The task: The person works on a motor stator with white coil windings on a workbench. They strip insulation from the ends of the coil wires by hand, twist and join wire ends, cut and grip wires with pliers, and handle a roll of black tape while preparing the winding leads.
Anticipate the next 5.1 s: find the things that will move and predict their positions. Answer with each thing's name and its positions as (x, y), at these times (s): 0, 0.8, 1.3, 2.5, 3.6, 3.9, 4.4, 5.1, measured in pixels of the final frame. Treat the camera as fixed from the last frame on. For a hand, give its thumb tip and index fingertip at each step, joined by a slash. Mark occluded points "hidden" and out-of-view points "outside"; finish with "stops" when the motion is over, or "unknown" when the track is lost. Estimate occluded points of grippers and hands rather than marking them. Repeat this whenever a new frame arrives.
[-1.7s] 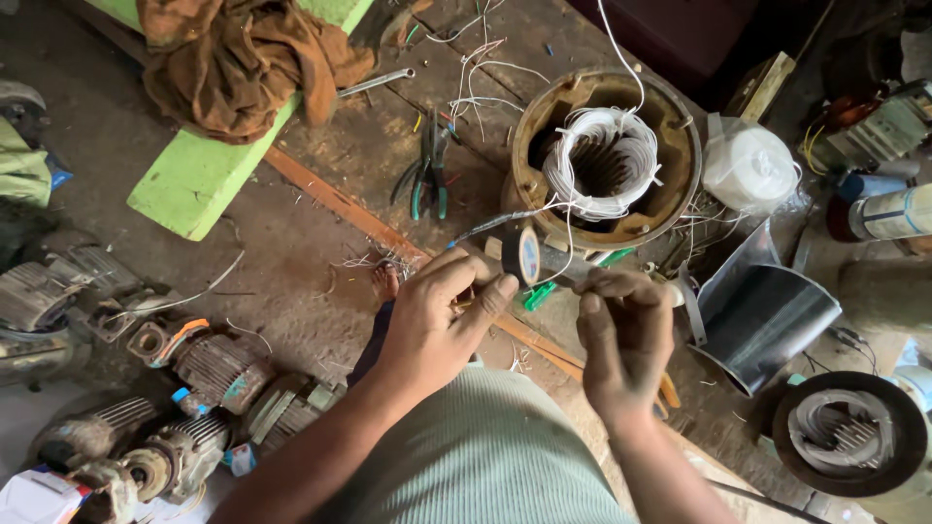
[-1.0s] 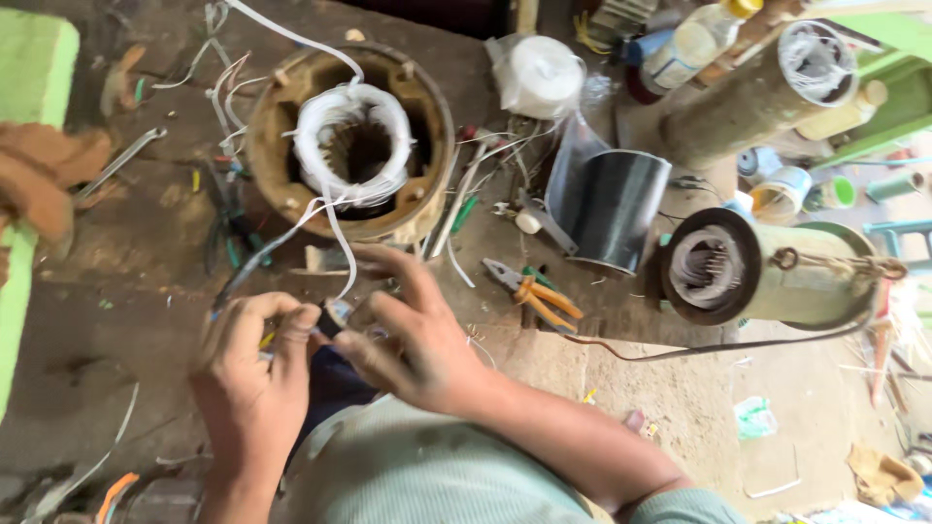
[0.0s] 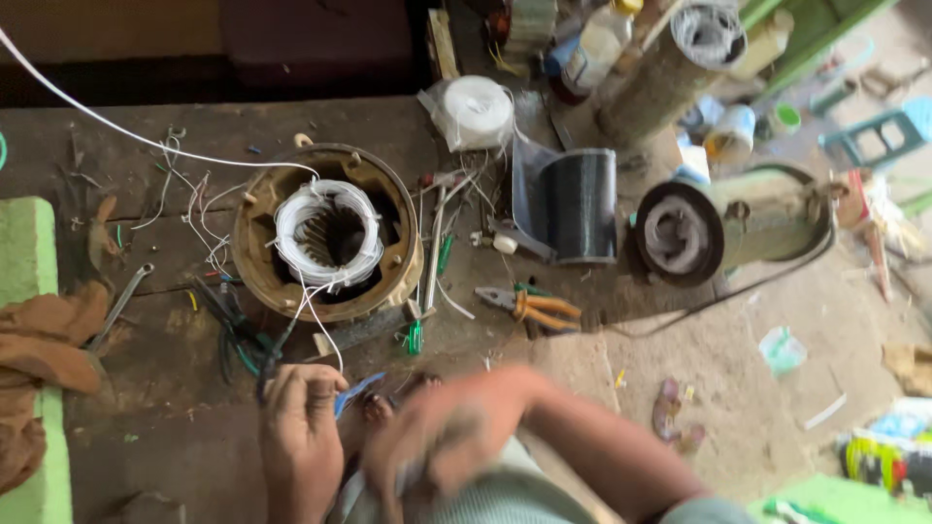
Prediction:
small black tape roll: (413, 349) (460, 302) (455, 274) stops
wide roll of black rubber sheet: (566, 201) (566, 201) (565, 200) (507, 276) (560, 248) (561, 251) (558, 253) (551, 247)
brass-handled scissors: hidden hidden (560, 140) (560, 140) (574, 329) (545, 360) (527, 354) (526, 325)
coloured cable spliced to white winding leads: (268, 378) (339, 373) stops
left hand: (324, 378)/(332, 386) (274, 409)/(277, 393) (348, 434)/(350, 423) (481, 285)/(465, 276) (515, 269)/(508, 270) (515, 279)/(511, 279) (506, 268)/(501, 279) (497, 237)/(488, 251)
right hand: (429, 497)/(414, 495) (461, 308)/(462, 300) (578, 244)/(626, 215) (596, 301)/(578, 271) (603, 375)/(601, 380) (567, 384)/(553, 409) (523, 381)/(529, 401) (521, 353)/(529, 371)

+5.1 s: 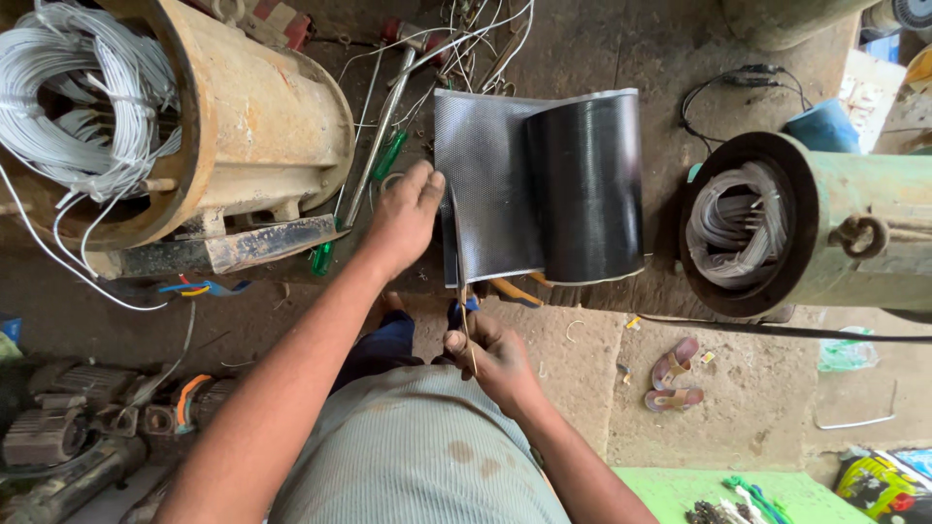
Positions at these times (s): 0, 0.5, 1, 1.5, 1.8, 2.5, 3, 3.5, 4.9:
wide roll of black rubber sheet: (546, 186) (550, 206) (555, 214) (556, 215) (565, 211) (578, 213) stops
brass-handled scissors: (462, 288) (464, 269) (468, 236) (465, 239) (465, 201) (506, 263) (513, 257) (511, 242) (474, 224)
narrow black rubber strip: hidden hidden hidden (450, 226) (455, 216) (443, 201) (489, 192) (442, 185) (80, 395)
left hand: (454, 156)/(445, 170) (457, 161)/(450, 155) (452, 144)/(452, 155) (453, 121)/(445, 116) (464, 122)/(456, 119) (453, 207)/(447, 197) (474, 187)/(469, 182) (464, 165)/(459, 160) (39, 416)/(74, 410)
right hand: (436, 326)/(450, 343) (443, 302)/(454, 324) (458, 263)/(452, 299) (445, 265)/(458, 290) (447, 223)/(453, 253) (505, 351)/(477, 319) (500, 322)/(488, 318) (498, 284)/(493, 304) (115, 399)/(98, 375)

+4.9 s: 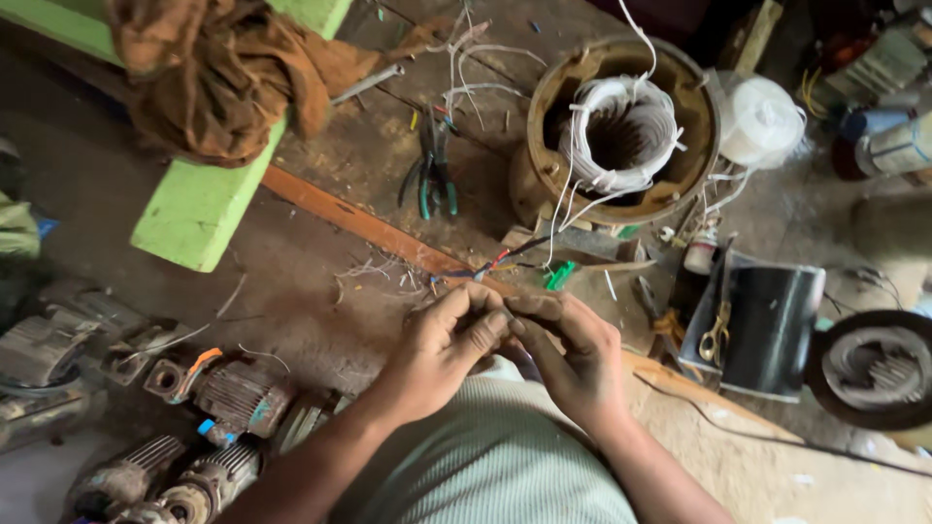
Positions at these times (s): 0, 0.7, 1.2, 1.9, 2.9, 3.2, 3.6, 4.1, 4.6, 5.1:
narrow black rubber strip: (510, 316) (496, 318) (501, 338) (526, 294) (656, 340) (635, 310) (584, 303) (675, 331) (604, 359) (561, 360)
coloured cable spliced to white winding leads: (495, 262) (495, 262) (495, 262) (495, 262) (493, 266) (477, 288) (487, 279) (492, 259) (522, 298) (517, 304)
left hand: (498, 319)/(501, 325) (489, 328)/(486, 308) (468, 345)/(464, 338) (547, 358)/(552, 338) (517, 274)/(492, 253) (486, 306)/(469, 286) (483, 317)/(491, 291) (491, 290)/(498, 279) (533, 342)/(531, 332) (540, 345)/(525, 319)
right hand: (518, 329)/(519, 307) (504, 326)/(506, 309) (551, 333)/(549, 328) (560, 352)/(567, 338) (660, 316)/(670, 299) (641, 305)/(641, 278) (610, 280)/(604, 272) (694, 251)/(684, 238) (606, 321)/(600, 321) (541, 325)/(542, 328)

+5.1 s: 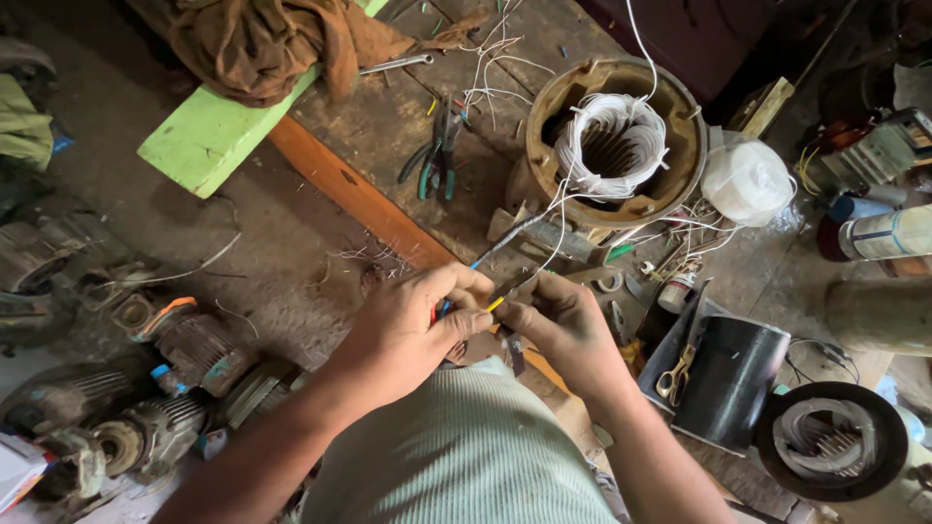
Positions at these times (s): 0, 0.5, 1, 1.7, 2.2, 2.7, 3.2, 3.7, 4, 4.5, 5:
narrow black rubber strip: (514, 346) (513, 348) (490, 351) (476, 226) (464, 261) (489, 344) (473, 222) (492, 307) (516, 331) (492, 267) (506, 286)
coloured cable spliced to white winding leads: (485, 287) (481, 281) (472, 276) (474, 268) (463, 284) (474, 253) (459, 255) (472, 272) (468, 269) (476, 278) (475, 269)
left hand: (493, 316)/(486, 293) (490, 305)/(488, 290) (469, 314)/(469, 299) (470, 317)/(485, 289) (470, 313)/(480, 294) (463, 316)/(495, 288) (485, 311)/(478, 290) (482, 314)/(486, 298) (479, 322)/(475, 304) (500, 320)/(491, 309) (478, 321)/(487, 300)
right hand: (502, 308)/(503, 313) (503, 315)/(503, 316) (497, 321)/(502, 319) (511, 282)/(504, 256) (492, 303)/(487, 312) (513, 310)/(510, 316) (501, 262)/(510, 251) (502, 309)/(496, 313) (503, 298)/(501, 282) (536, 289)/(529, 260) (519, 269)/(508, 251)

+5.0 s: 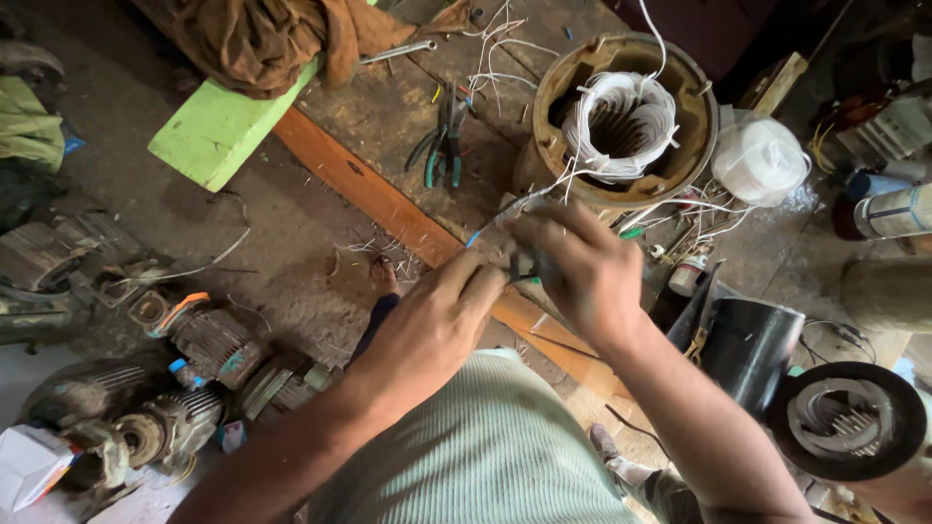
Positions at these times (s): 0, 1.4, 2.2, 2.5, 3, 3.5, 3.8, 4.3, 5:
narrow black rubber strip: (515, 268) (508, 240) (507, 228) (530, 318) (513, 253) (522, 318) (508, 250) (516, 310) (515, 238)
left hand: (489, 304)/(497, 282) (517, 291)/(508, 272) (500, 294)/(521, 253) (517, 299)/(511, 292) (488, 299)/(499, 267) (502, 293)/(509, 276) (487, 309)/(501, 269) (498, 295)/(504, 284) (507, 289)/(510, 262)
right hand: (528, 251)/(517, 232) (557, 253)/(557, 234) (526, 226)/(524, 206) (538, 284)/(539, 260) (528, 230)/(524, 214) (533, 304)/(527, 296) (526, 236)/(516, 216) (524, 298)/(527, 293) (538, 244)/(536, 214)

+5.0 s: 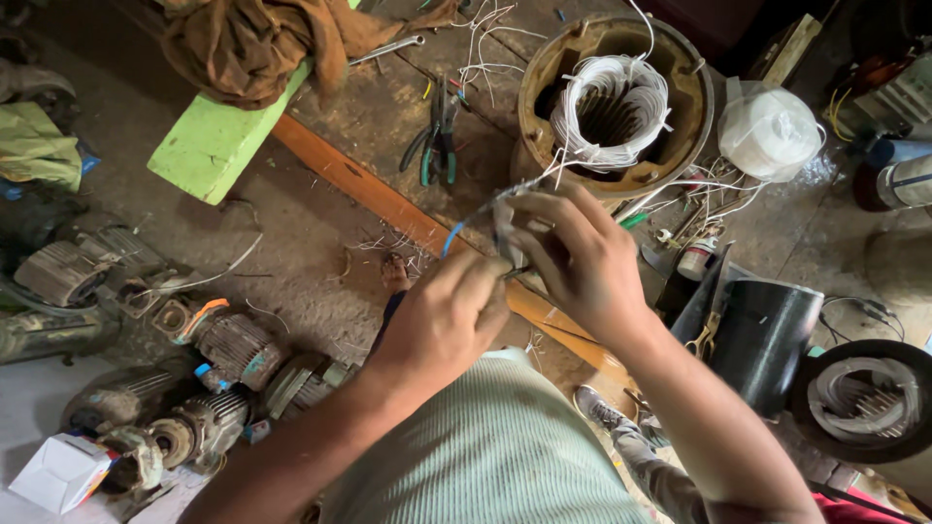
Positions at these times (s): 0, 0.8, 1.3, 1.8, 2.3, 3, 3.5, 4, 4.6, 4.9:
narrow black rubber strip: (504, 236) (497, 240) (505, 270) (501, 279) (505, 245) (498, 280) (496, 236) (503, 274) (493, 260) (505, 273)
coloured cable spliced to white winding leads: (463, 243) (457, 244) (471, 251) (479, 255) (455, 243) (469, 249) (454, 247) (468, 241) stops
left hand: (498, 289)/(500, 260) (496, 290)/(492, 260) (503, 288)/(503, 265) (487, 286)/(495, 283) (477, 289)/(495, 245) (484, 280)/(487, 265) (487, 295)/(496, 253) (494, 276)/(494, 262) (498, 275)/(495, 251) (490, 277)/(495, 265)
right hand: (529, 240)/(523, 211) (503, 218)/(498, 201) (505, 243)/(503, 222) (507, 294)/(512, 301) (522, 233)/(500, 209) (514, 304)/(527, 316) (517, 228)/(501, 213) (513, 278)/(519, 287) (523, 240)/(521, 217) (509, 289)/(515, 296)

